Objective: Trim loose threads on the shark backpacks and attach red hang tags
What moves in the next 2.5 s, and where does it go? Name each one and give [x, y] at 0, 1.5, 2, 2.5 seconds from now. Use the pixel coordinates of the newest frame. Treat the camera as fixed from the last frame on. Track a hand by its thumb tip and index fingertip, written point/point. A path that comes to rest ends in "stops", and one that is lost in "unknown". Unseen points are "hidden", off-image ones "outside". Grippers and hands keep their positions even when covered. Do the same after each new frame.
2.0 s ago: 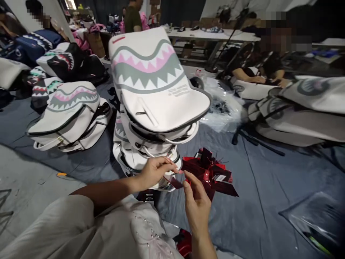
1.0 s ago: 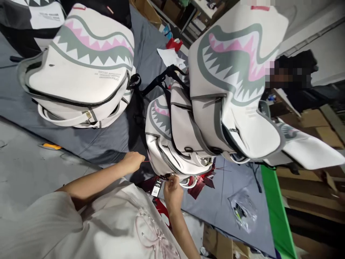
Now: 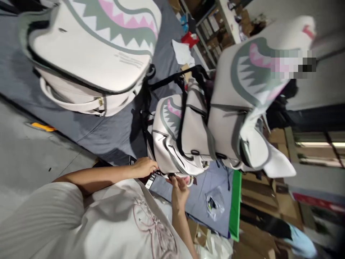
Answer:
red hang tag with barcode label: [150, 181] [159, 179] [163, 178] [170, 193]
left hand: [155, 168]/[156, 171] [167, 181]/[173, 172] [172, 173]/[176, 174] [169, 186]/[168, 187]

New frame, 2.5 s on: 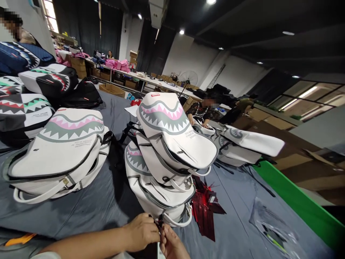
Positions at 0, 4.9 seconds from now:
red hang tag with barcode label: [161, 249] [167, 239]
left hand: [157, 239]/[158, 241] [192, 236]/[190, 232]
right hand: [164, 229]/[162, 231] [216, 211]/[212, 208]

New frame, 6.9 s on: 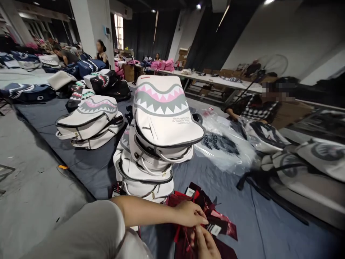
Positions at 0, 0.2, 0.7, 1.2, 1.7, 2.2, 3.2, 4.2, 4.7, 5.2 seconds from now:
red hang tag with barcode label: [185, 242] [173, 239] [151, 209] [135, 186] [122, 167] [119, 160] [133, 158] [124, 153] stops
left hand: [208, 222]/[204, 219] [185, 215]/[188, 219] [116, 149]/[120, 151] [128, 152]/[130, 156] [122, 154]/[130, 152] [129, 148]/[131, 150] [130, 153]/[131, 156] [130, 160]/[131, 160] stops
right hand: [194, 227]/[191, 231] [176, 215]/[174, 219] [134, 162]/[137, 154] [136, 159]/[139, 157] [139, 154]/[140, 155] [132, 149]/[132, 152] [131, 152]/[130, 154] unknown

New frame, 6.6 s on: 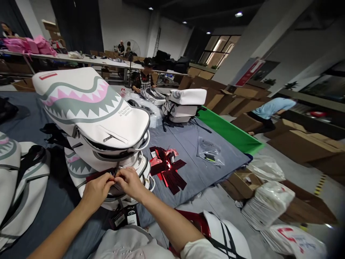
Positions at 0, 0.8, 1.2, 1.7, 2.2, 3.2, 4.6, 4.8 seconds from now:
red hang tag with barcode label: [95, 177] [101, 175] [100, 179] [112, 178] [76, 201] stops
red hang tag with barcode label: hidden hidden hidden hidden [170, 170] [178, 185] hidden [124, 183]
left hand: [111, 180]/[114, 180] [116, 179]/[116, 180] [118, 180]/[119, 180] [126, 179]/[123, 171] [171, 163]/[168, 160] unknown
right hand: [115, 178]/[116, 180] [119, 177]/[121, 178] [122, 177]/[124, 178] [156, 165]/[154, 162] [168, 165]/[169, 166] [176, 171]/[174, 175] [130, 156]/[131, 158] [137, 152]/[138, 154]

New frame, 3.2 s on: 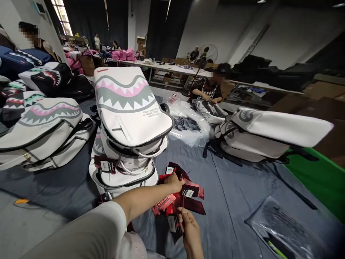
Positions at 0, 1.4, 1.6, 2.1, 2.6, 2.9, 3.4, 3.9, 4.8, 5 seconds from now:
red hang tag with barcode label: [174, 224] hidden [110, 172] [122, 170] [114, 168] [117, 170] [115, 171] [119, 171] [124, 174] [122, 176]
right hand: [181, 207]/[177, 208] [128, 153]/[130, 156] [134, 153]/[136, 156] [135, 152]/[139, 156] [130, 155]/[132, 154] [123, 154]/[124, 156] [114, 153]/[119, 156] [120, 153]/[122, 156] [122, 156]/[120, 159] [120, 159]/[118, 162]

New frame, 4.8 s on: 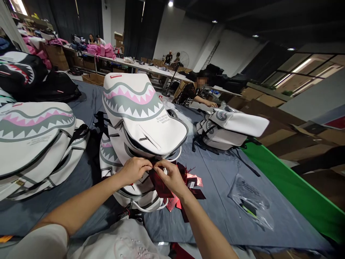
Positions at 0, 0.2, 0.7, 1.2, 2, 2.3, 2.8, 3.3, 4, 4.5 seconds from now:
red hang tag with barcode label: [161, 184] [158, 186] [158, 188] [156, 188] [160, 190] [159, 187] [154, 179] [157, 181] stops

